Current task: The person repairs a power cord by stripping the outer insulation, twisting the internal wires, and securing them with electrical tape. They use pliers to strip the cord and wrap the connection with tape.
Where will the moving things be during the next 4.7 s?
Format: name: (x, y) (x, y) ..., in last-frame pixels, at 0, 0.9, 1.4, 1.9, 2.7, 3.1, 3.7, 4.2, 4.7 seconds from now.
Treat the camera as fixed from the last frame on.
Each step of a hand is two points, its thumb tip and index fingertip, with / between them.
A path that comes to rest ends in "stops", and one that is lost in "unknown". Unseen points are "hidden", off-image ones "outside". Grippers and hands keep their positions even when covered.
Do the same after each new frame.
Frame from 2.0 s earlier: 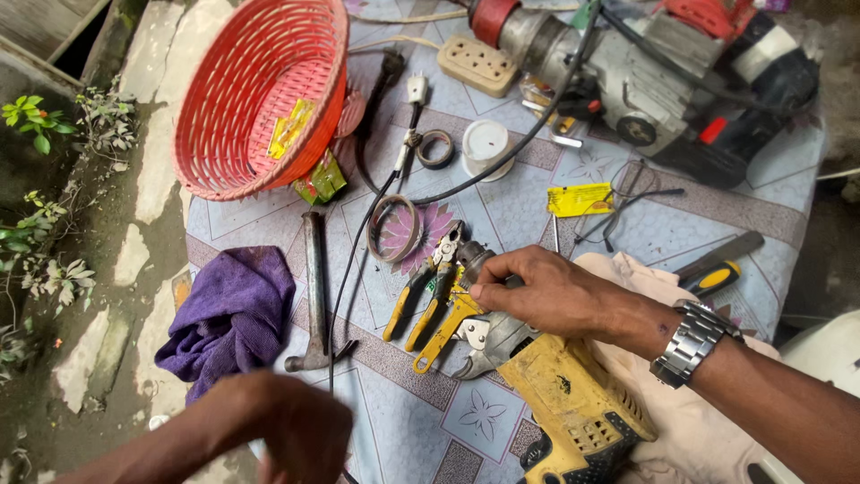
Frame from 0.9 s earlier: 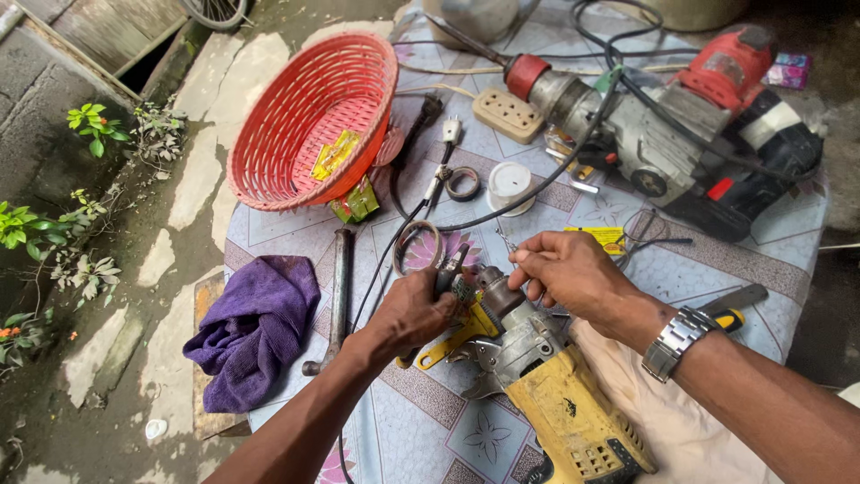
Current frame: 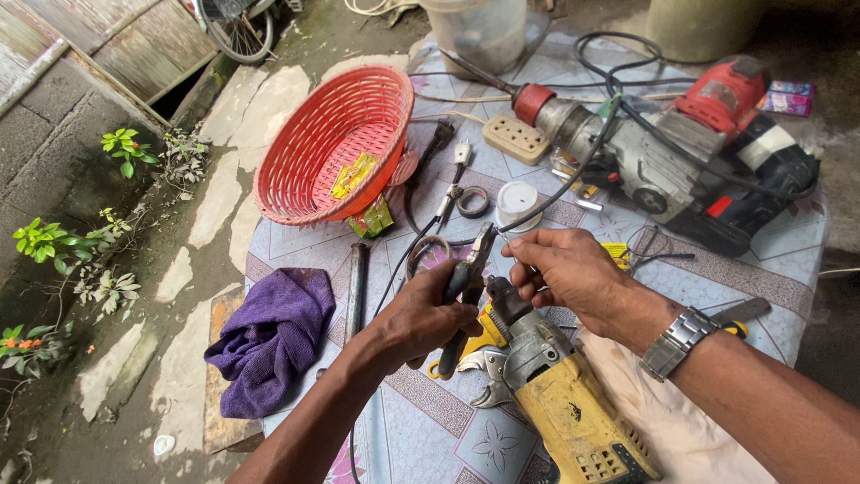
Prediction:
pliers with black and yellow handles: (465, 280) (468, 281) (470, 278) (471, 273) (477, 276) (437, 263) (472, 277) (471, 283) (466, 290)
short thin piece of wire: (505, 239) (505, 238) (507, 239) (516, 239) (521, 234) (531, 237) (526, 227) (530, 224) (514, 225)
left hand: (473, 314)/(473, 293) (484, 301)/(481, 284) (476, 293)/(474, 281) (478, 287)/(477, 270) (490, 289)/(485, 275) (450, 275)/(450, 269) (463, 293)/(472, 280) (476, 304)/(477, 320) (479, 307)/(484, 324)
right hand: (516, 248)/(505, 259) (515, 247)/(513, 262) (517, 248)/(512, 271) (529, 242)/(514, 255) (526, 234)/(530, 264) (536, 239)/(541, 256) (534, 242)/(521, 265) (538, 240)/(522, 250) (529, 242)/(517, 257)

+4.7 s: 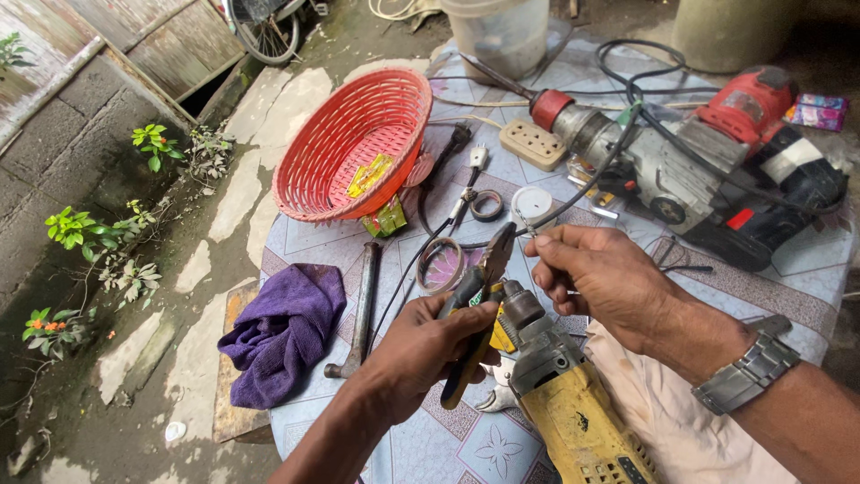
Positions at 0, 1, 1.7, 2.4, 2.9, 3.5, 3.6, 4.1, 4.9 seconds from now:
pliers with black and yellow handles: (478, 290) (482, 279) (475, 277) (477, 275) (479, 271) (486, 277) (486, 277) (473, 272) (475, 272)
left hand: (491, 307)/(496, 325) (494, 320)/(494, 323) (491, 315)/(492, 305) (482, 310)/(490, 298) (470, 302)/(471, 297) (482, 310)/(483, 305) (480, 312)/(485, 309) (473, 306)/(472, 303) (477, 300)/(486, 290)
right hand: (544, 246)/(531, 260) (539, 229)/(530, 248) (539, 227)/(521, 243) (543, 224)/(522, 246) (537, 217)/(533, 245) (545, 222)/(546, 247) (541, 219)/(541, 244) (529, 234)/(537, 258) (539, 235)/(546, 241)

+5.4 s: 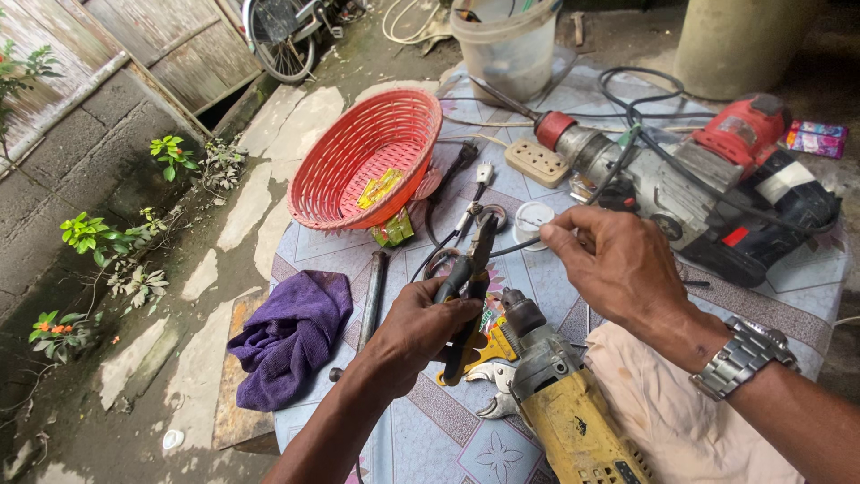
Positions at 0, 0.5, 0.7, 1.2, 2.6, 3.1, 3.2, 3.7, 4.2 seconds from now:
pliers with black and yellow handles: (469, 278) (468, 276) (451, 265) (486, 272) (475, 267) (470, 273) stops
short thin piece of wire: (537, 225) (549, 208) (548, 209) (531, 203) (517, 210) (519, 222) hidden hidden hidden
left hand: (477, 304)/(484, 294) (477, 303)/(479, 305) (462, 294)/(464, 294) (494, 310)/(497, 298) (477, 298)/(475, 292) (463, 301)/(456, 306) (467, 306)/(465, 314) (465, 305)/(470, 296) (469, 303)/(464, 297)
right hand: (548, 234)/(556, 238) (560, 224)/(554, 235) (558, 223)/(556, 238) (549, 218)/(537, 238) (535, 223)/(518, 237) (525, 233)/(515, 249) (528, 235)/(532, 246) (520, 221)/(517, 235) (519, 223)/(520, 237)

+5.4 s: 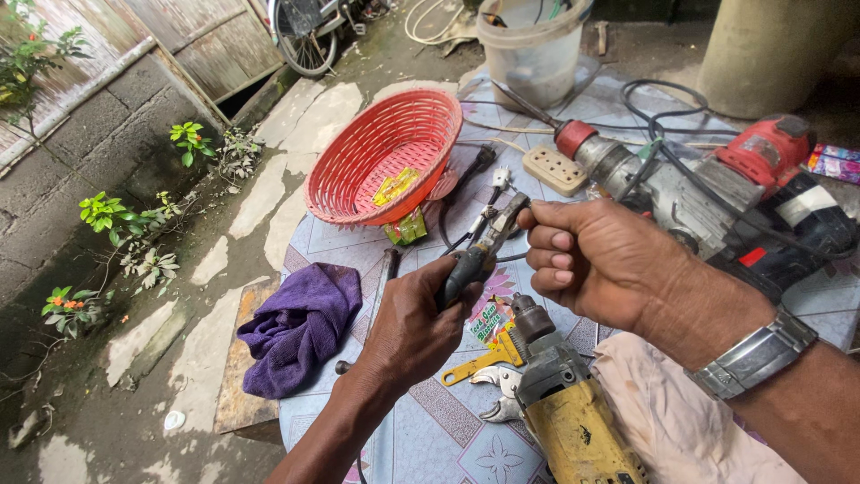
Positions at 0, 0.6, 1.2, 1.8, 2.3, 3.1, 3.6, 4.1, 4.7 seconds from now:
pliers with black and yellow handles: (474, 261) (477, 262) (476, 270) (459, 274) (470, 279) (459, 274) stops
left hand: (475, 291)/(475, 280) (480, 289)/(476, 284) (477, 296)/(473, 290) (454, 301)/(451, 296) (470, 304)/(463, 302) (472, 305)/(468, 303) (468, 307)/(456, 311) (465, 303)/(456, 305) (450, 305)/(445, 303)
right hand: (531, 201)/(532, 223) (537, 208)/(536, 227) (532, 223)/(534, 237) (518, 218)/(517, 237) (521, 233)/(525, 251) (517, 237)/(498, 250) (515, 236)/(503, 251) (514, 236)/(507, 255) (521, 232)/(509, 258)

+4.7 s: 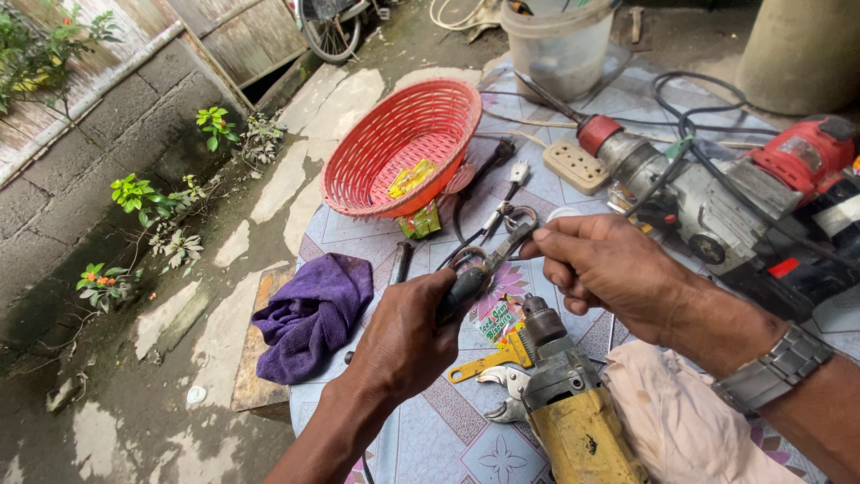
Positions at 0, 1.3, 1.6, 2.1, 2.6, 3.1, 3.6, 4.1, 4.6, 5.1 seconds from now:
pliers with black and yellow handles: (477, 277) (491, 289) (493, 289) (494, 285) (489, 281) (486, 272) stops
left hand: (462, 307)/(458, 305) (474, 331)/(481, 322) (483, 330)/(485, 325) (481, 329)/(486, 325) (469, 328)/(478, 315) (500, 302)/(496, 286) (489, 305)/(487, 293) (482, 301)/(478, 299) (485, 299)/(481, 297) (469, 305)/(477, 290)
right hand: (541, 235)/(527, 262) (546, 244)/(546, 271) (550, 245)/(552, 266) (549, 240)/(558, 254) (543, 229)/(547, 255) (545, 222)/(538, 242) (539, 221)/(538, 237) (540, 222)/(539, 239) (539, 222)/(539, 241) (544, 223)/(545, 245)

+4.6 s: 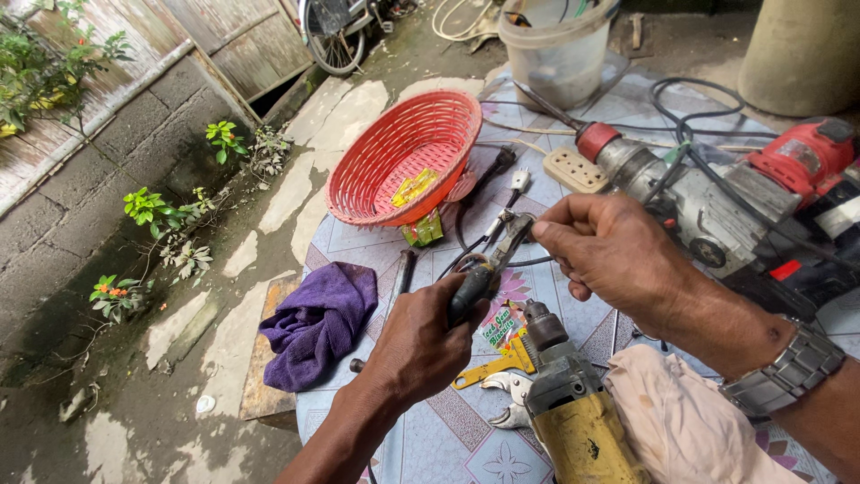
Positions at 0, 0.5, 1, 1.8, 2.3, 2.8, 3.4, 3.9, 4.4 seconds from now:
pliers with black and yellow handles: (480, 278) (480, 277) (492, 282) (484, 280) (479, 287) (494, 289) (493, 273) (498, 267) (498, 267)
short thin piece of wire: hidden hidden hidden (546, 234) (596, 215) (547, 185) (551, 196) (548, 212) (553, 212)
left hand: (484, 306)/(481, 304) (469, 311)/(478, 297) (485, 310)/(485, 302) (484, 303)/(486, 289) (491, 316)/(495, 312) (502, 312)/(509, 328) (496, 317)/(498, 308) (503, 299)/(495, 291) (501, 297)/(493, 291)
right hand: (536, 228)/(537, 248) (541, 229)/(543, 252) (555, 231)/(552, 255) (558, 245)/(569, 254) (606, 227)/(584, 245) (564, 209)/(542, 226) (570, 212)/(561, 231) (561, 222)/(544, 239) (561, 220)/(547, 237)

